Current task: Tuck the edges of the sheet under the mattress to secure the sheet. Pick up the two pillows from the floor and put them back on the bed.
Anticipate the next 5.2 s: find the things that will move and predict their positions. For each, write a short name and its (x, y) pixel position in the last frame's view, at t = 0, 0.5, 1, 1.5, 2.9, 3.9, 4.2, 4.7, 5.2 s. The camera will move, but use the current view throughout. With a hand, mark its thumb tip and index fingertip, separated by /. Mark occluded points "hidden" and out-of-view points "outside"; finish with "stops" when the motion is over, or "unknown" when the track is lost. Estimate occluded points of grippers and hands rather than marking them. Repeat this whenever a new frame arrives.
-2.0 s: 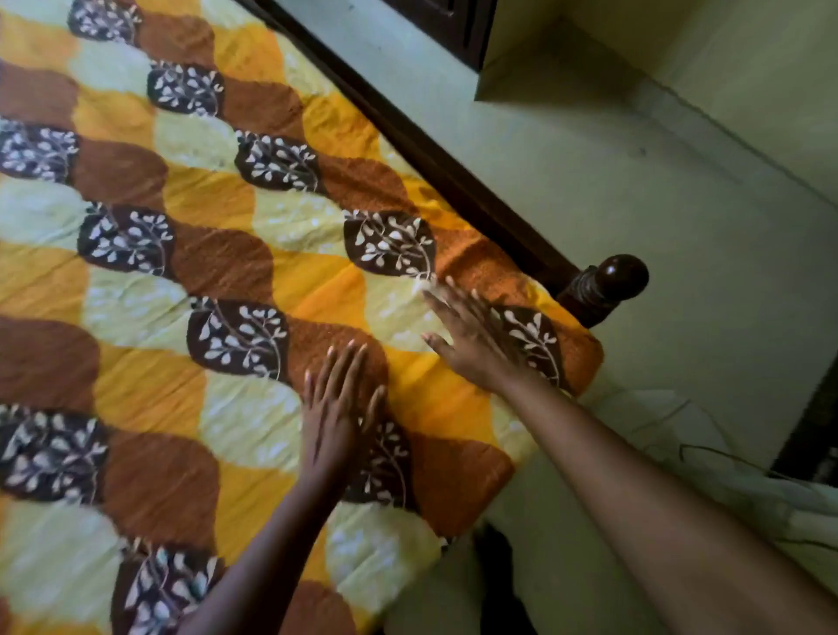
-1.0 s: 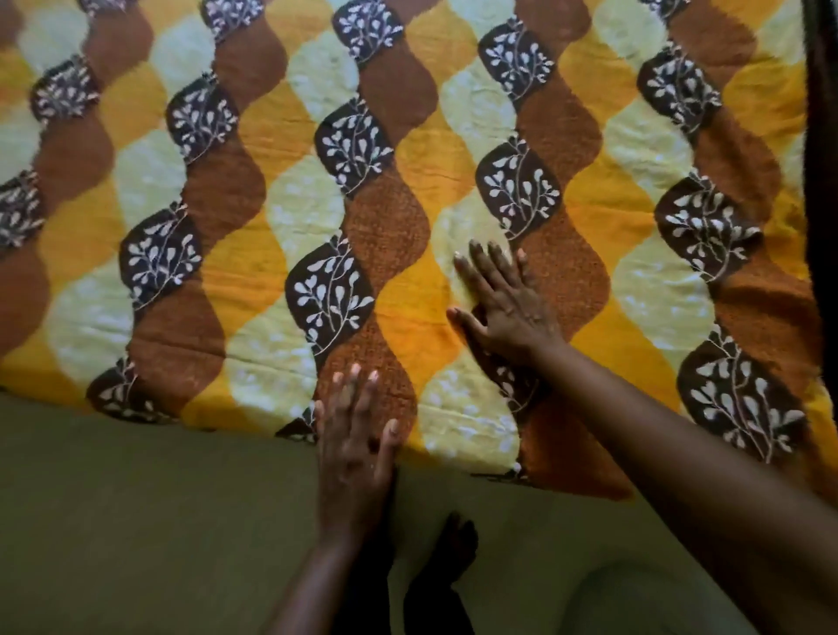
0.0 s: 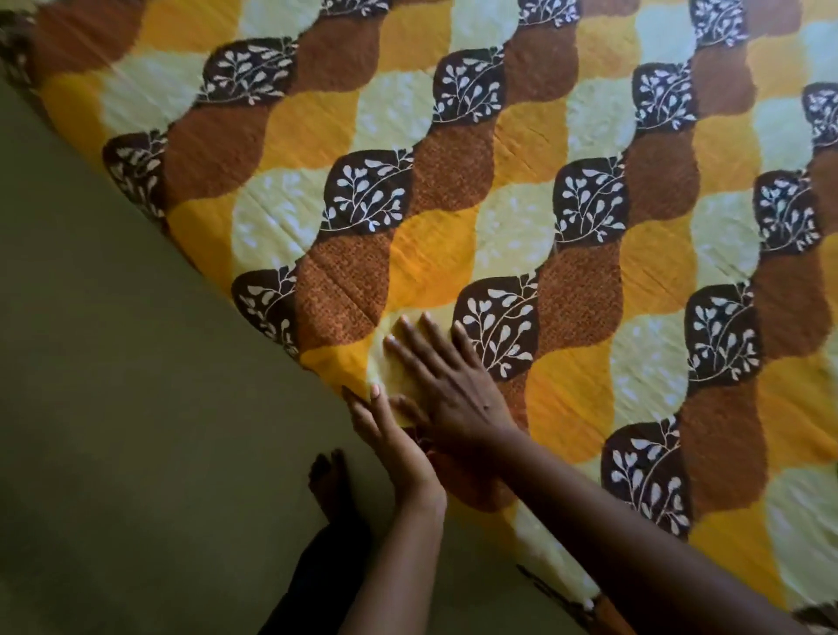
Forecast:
left hand: (373, 384)/(355, 386) (179, 411)/(208, 389) outside outside outside outside outside outside outside
right hand: (396, 391)/(395, 332) (359, 433)/(342, 402) (162, 218)/(172, 227) outside outside outside outside outside outside

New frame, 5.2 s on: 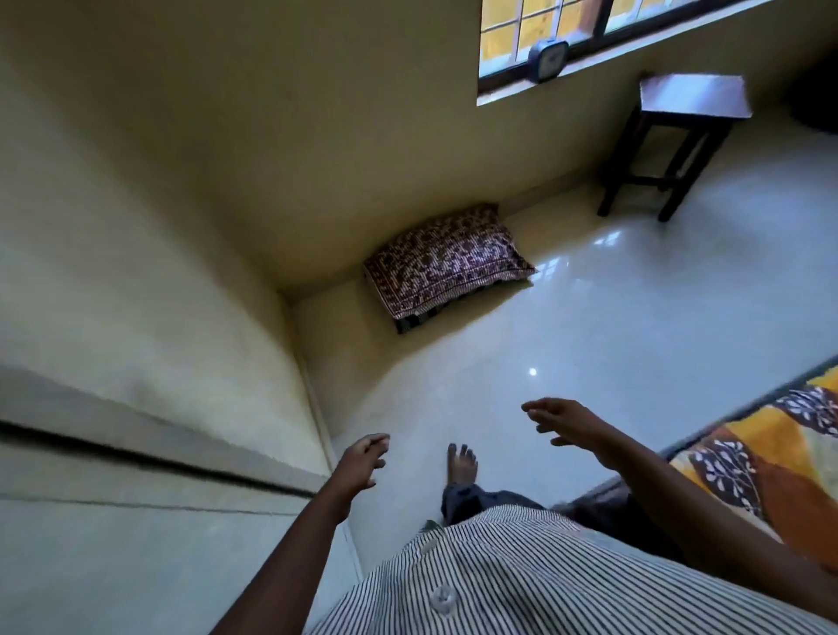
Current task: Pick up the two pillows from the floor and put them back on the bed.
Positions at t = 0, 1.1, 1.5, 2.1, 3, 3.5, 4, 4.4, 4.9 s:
maroon patterned pillow: (445, 262) (445, 262) (442, 250) (460, 208) (436, 175) (517, 266) (772, 496) outside outside
left hand: (385, 443)/(390, 440) (391, 269)/(393, 272) (378, 286)/(380, 290) (410, 179)/(416, 181) (450, 158)/(475, 166) (588, 230)/(619, 254) outside outside outside
right hand: (528, 414)/(522, 413) (432, 276)/(435, 289) (428, 264)/(428, 281) (457, 187)/(472, 200) (468, 165)/(482, 183) (589, 365)/(655, 372) outside outside outside

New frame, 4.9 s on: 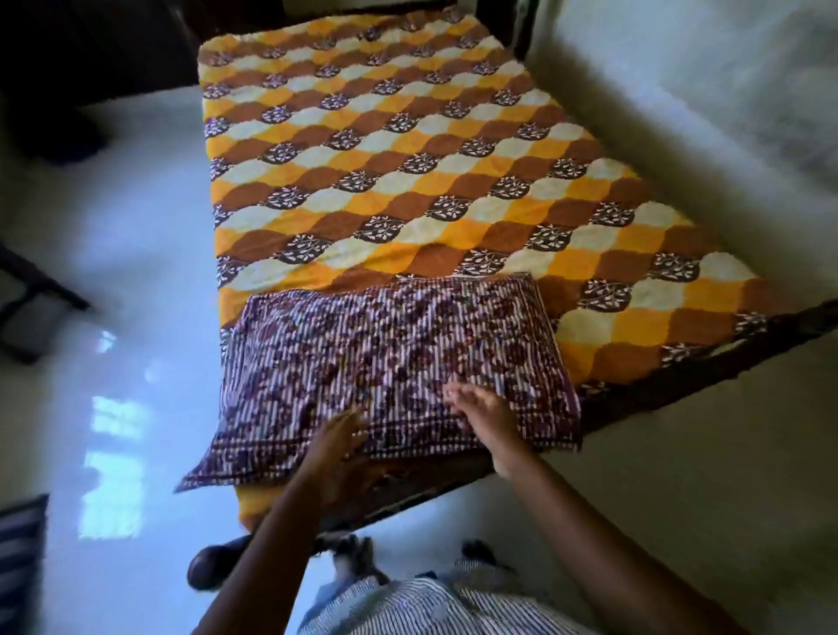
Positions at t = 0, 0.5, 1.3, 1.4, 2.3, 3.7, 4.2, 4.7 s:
maroon patterned pillow: (390, 369) (402, 369) (417, 399) (422, 428) (427, 428) (450, 407) stops
left hand: (358, 419)/(370, 419) (309, 436)/(318, 453) (321, 470)/(320, 478) (337, 536)/(332, 543) (397, 509)/(376, 501) outside outside outside
right hand: (454, 399)/(446, 397) (459, 399)/(459, 427) (511, 374)/(514, 381) (523, 440)/(527, 447) (442, 445)/(437, 401) outside outside outside

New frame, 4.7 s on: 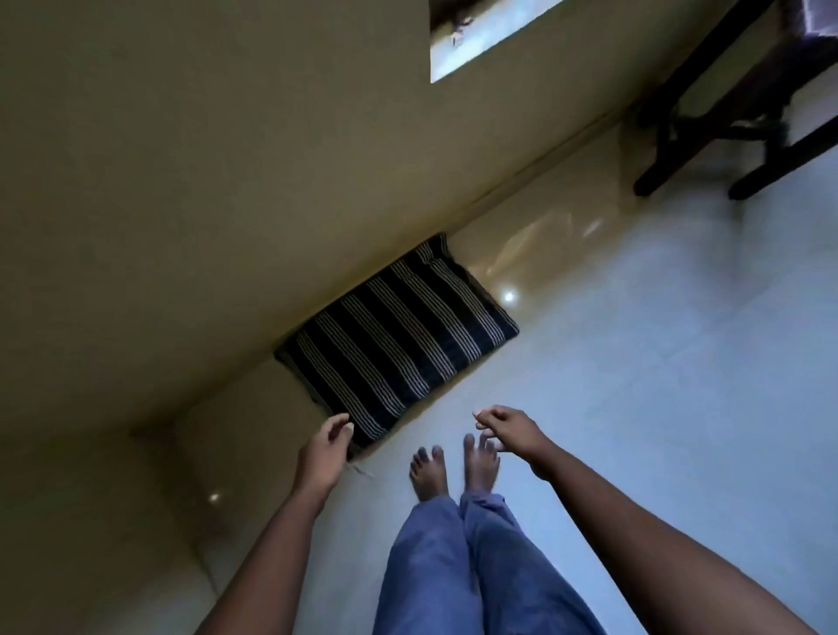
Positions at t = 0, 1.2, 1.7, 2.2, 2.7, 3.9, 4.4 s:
dark striped pillow: (397, 340) (529, 369) outside hidden hidden hidden hidden
left hand: (348, 427)/(349, 419) (411, 370)/(412, 356) outside/(781, 624) unknown
right hand: (478, 415)/(477, 428) (510, 378)/(529, 395) outside unknown

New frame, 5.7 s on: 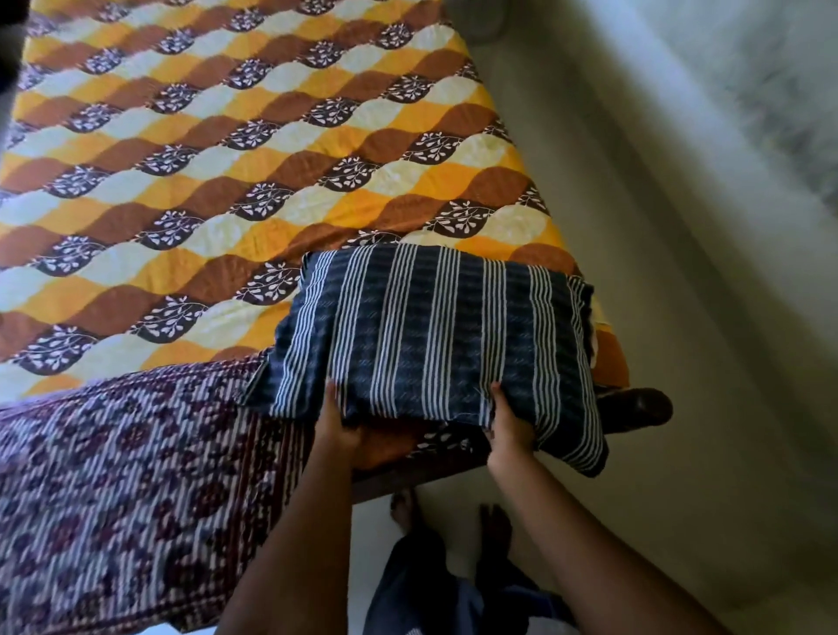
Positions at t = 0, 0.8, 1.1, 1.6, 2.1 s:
dark striped pillow: (432, 343) (433, 423) (433, 426) (435, 418) (445, 421)
left hand: (346, 375)/(364, 395) (393, 524)/(407, 528) (499, 486)/(503, 484) (457, 493)/(456, 492) (454, 505)/(443, 506)
right hand: (491, 379)/(488, 410) (543, 480)/(540, 483) (552, 479)/(556, 493) (571, 476)/(568, 491) (597, 465)/(593, 481)

